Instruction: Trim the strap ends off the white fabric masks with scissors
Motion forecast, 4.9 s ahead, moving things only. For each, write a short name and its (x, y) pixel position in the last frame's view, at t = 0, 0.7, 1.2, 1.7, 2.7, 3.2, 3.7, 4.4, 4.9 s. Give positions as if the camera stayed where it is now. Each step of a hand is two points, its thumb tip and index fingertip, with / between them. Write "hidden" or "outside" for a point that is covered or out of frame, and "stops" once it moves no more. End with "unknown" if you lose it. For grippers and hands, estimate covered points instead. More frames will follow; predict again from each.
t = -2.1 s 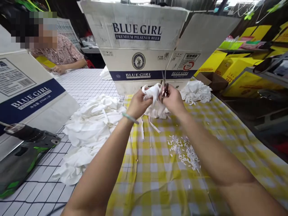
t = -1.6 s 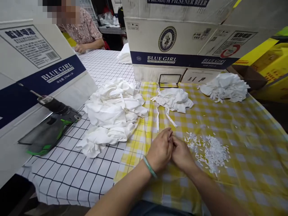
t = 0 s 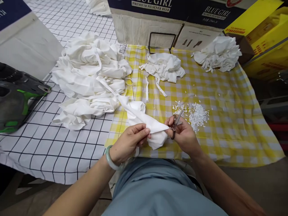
metal scissors with copper handles: (176, 124) (173, 115) (159, 129) (176, 132) (176, 132) (185, 135) (180, 130) (155, 104) (160, 119)
white fabric mask: (148, 125) (152, 126) (141, 110) (150, 116) (152, 114) (161, 118) (159, 136) (150, 132) (153, 139)
left hand: (153, 131)/(152, 137) (143, 128)/(143, 126) (153, 120)/(158, 129) (170, 123)/(175, 130) (171, 124)/(176, 127) (184, 125)/(186, 131) (150, 112)/(156, 109) (135, 119)/(138, 125) (147, 114)/(152, 123)
right hand: (163, 130)/(170, 124) (160, 126)/(163, 119) (149, 133)/(152, 131) (167, 140)/(178, 139) (168, 139)/(181, 140) (178, 136)/(188, 144) (170, 131)/(174, 129) (142, 105)/(148, 103) (148, 131)/(155, 127)

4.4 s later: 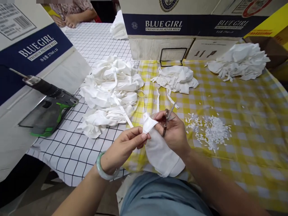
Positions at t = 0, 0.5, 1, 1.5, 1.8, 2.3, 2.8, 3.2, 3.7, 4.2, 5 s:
metal scissors with copper handles: (167, 120) (172, 135) (171, 145) (172, 146) (174, 146) (208, 143) (166, 143) (188, 126) (136, 116) (138, 117) (138, 102)
white fabric mask: (161, 150) (165, 159) (164, 159) (166, 160) (168, 159) (182, 156) (158, 155) (165, 146) (161, 148) (162, 145) (154, 145)
left hand: (147, 135)/(150, 141) (158, 131)/(164, 140) (163, 136)/(164, 148) (164, 139)/(167, 149) (167, 139)/(170, 150) (184, 141)/(183, 151) (151, 143)/(159, 139) (131, 110)/(137, 108) (120, 115)/(130, 113) (128, 114)/(133, 114) (128, 109)/(128, 111)
right hand: (154, 121)/(160, 119) (159, 148)/(166, 142) (161, 159)/(176, 153) (162, 158)/(179, 154) (165, 156)/(181, 156) (198, 153)/(198, 159) (156, 148)/(158, 133) (172, 130)/(178, 129) (132, 121)/(135, 118) (138, 123)/(140, 121) (128, 110)/(137, 107)

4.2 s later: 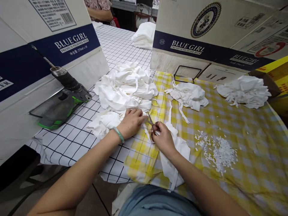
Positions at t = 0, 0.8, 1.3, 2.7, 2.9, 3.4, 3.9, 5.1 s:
metal scissors with copper handles: (152, 125) (158, 112) (157, 109) (158, 113) (155, 115) (150, 121) (150, 123) (141, 150)
left hand: (142, 121)/(146, 121) (146, 116)/(145, 118) (146, 116)/(145, 119) (148, 123)/(143, 126) (146, 121)/(142, 124) (148, 121)/(144, 125) stops
right hand: (151, 131)/(154, 130) (148, 119)/(155, 116) (149, 117)/(156, 113) (150, 120)/(155, 118) (148, 122)/(152, 118) (149, 125)/(151, 125) (148, 125)/(148, 123) (150, 124)/(148, 122)

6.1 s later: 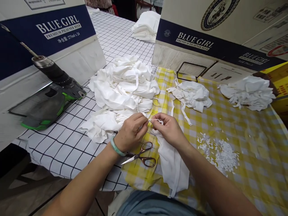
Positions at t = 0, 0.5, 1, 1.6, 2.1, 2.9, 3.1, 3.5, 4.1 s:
left hand: (147, 122)/(149, 128) (144, 124)/(149, 125) (145, 122)/(149, 120) (149, 124)/(144, 129) (144, 123)/(145, 117) (145, 125)/(149, 128) (145, 126)/(149, 129) (145, 123)/(148, 124) (146, 124)/(146, 125)
right hand: (150, 120)/(151, 122) (148, 122)/(153, 124) (151, 120)/(152, 121) (152, 128)/(149, 129) (149, 124)/(151, 125) stops

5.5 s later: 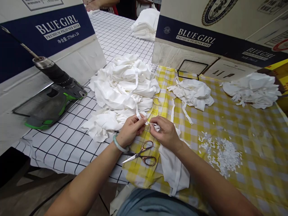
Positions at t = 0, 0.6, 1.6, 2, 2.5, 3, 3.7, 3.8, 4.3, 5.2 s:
left hand: (148, 117)/(146, 123) (149, 121)/(145, 124) (148, 123)/(144, 125) (147, 119)/(145, 122) (149, 119)/(145, 124) (150, 120)/(145, 126) (149, 120)/(143, 126) (149, 120)/(143, 126) (150, 120)/(144, 126) (147, 120)/(142, 125)

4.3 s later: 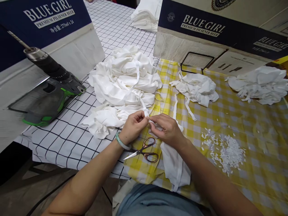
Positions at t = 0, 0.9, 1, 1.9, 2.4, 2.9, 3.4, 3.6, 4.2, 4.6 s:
left hand: (152, 117)/(145, 123) (149, 116)/(144, 122) (149, 116)/(143, 122) (151, 118)/(145, 122) (148, 113)/(145, 120) (149, 120)/(154, 117) (149, 119)/(152, 120) (148, 119)/(151, 120) (150, 115)/(150, 119) (148, 113)/(149, 116)
right hand: (152, 123)/(146, 122) (152, 120)/(148, 121) (152, 121)/(147, 120) (153, 120)/(148, 120) (151, 121)/(149, 117) (153, 117)/(155, 122) (153, 118)/(156, 122) (152, 117)/(155, 121) (150, 118)/(153, 122) (147, 117)/(149, 121)

